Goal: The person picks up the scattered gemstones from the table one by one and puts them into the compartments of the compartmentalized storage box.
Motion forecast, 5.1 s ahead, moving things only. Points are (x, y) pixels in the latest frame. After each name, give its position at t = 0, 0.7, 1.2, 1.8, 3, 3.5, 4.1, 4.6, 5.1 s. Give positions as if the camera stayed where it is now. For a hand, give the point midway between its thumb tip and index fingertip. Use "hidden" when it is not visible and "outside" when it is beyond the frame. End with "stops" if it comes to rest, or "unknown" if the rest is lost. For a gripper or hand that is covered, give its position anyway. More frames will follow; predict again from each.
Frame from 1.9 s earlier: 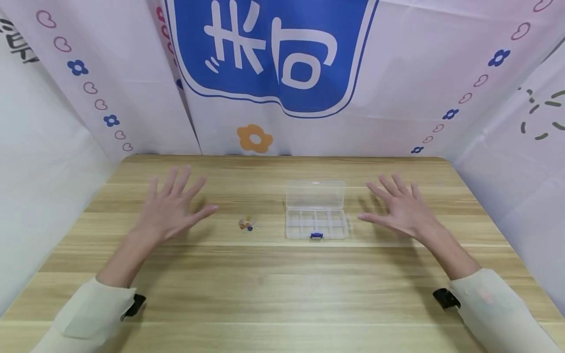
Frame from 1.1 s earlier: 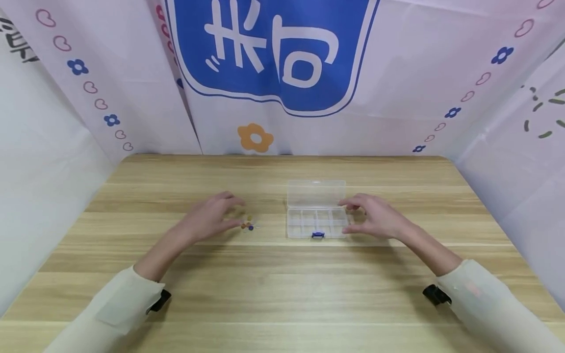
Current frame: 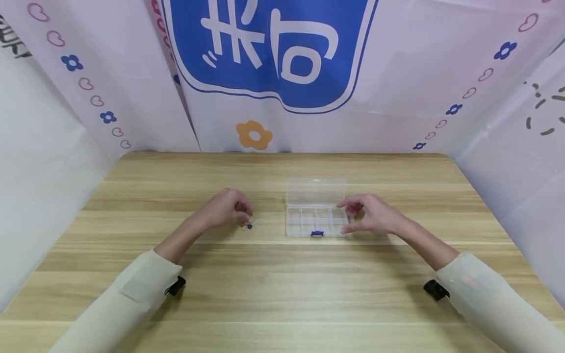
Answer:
pale translucent gemstone: (250, 216) (251, 216) (259, 208) (276, 205) (309, 208) (320, 210) (330, 208) (338, 210) hidden
left hand: (243, 217) (243, 215) (252, 208) (269, 206) (301, 208) (313, 209) (323, 208) (330, 210) (332, 209)

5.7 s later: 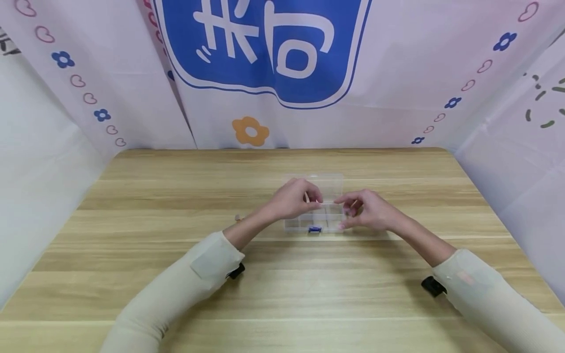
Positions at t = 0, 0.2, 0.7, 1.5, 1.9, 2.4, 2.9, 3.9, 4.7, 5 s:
gray gemstone: (237, 218) hidden hidden hidden hidden hidden hidden hidden (244, 212) (247, 210)
left hand: (313, 205) (304, 206) (277, 207) (243, 208) (240, 213) (243, 215) (236, 213) (234, 217) (236, 212) (239, 210)

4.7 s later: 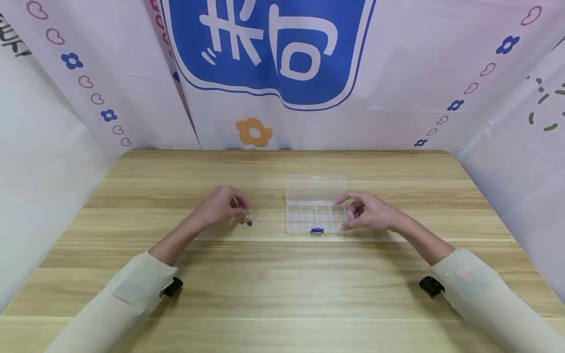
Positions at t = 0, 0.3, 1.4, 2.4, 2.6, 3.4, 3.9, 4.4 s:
gray gemstone: (247, 212) (250, 210) (267, 208) (290, 206) (296, 206) (310, 209) (319, 209) (328, 213)
left hand: (240, 212) (242, 210) (261, 206) (282, 206) (287, 207) (302, 210) (311, 210) (321, 212)

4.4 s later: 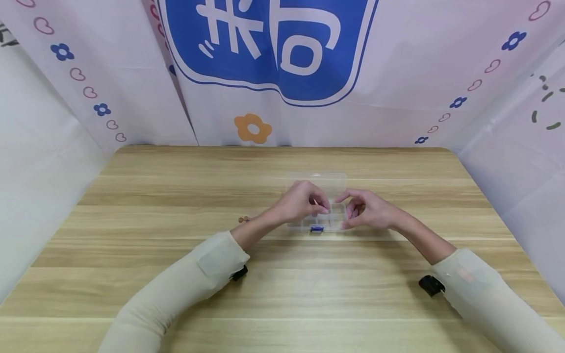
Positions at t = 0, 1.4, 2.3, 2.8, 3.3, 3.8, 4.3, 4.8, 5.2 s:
left hand: (321, 211) (329, 213) (279, 205) (258, 205) (251, 209) (247, 215) (246, 214) (249, 214) (253, 213)

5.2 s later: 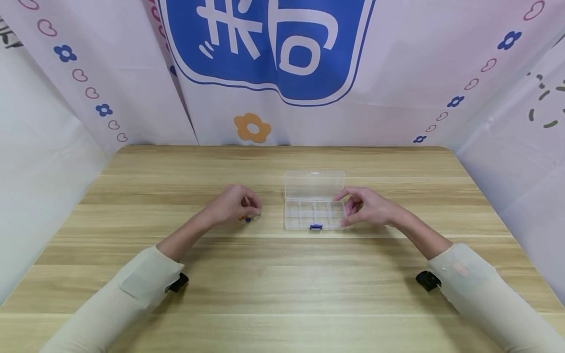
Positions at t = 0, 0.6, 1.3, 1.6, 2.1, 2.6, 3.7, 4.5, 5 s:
clear gemstone: (259, 216) (261, 214) (275, 207) (284, 207) (295, 206) (301, 205) (315, 204) (324, 204) hidden
left hand: (252, 211) (255, 211) (269, 205) (276, 205) (288, 205) (293, 204) (307, 203) (315, 204) (316, 203)

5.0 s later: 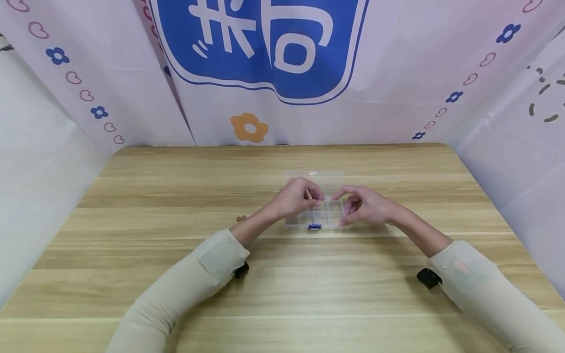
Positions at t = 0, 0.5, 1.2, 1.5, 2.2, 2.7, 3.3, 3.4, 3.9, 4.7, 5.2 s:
left hand: (314, 203) (306, 200) (272, 205) (260, 205) (235, 212) (231, 220) (231, 221) (231, 221) (230, 218) (231, 214) (236, 211)

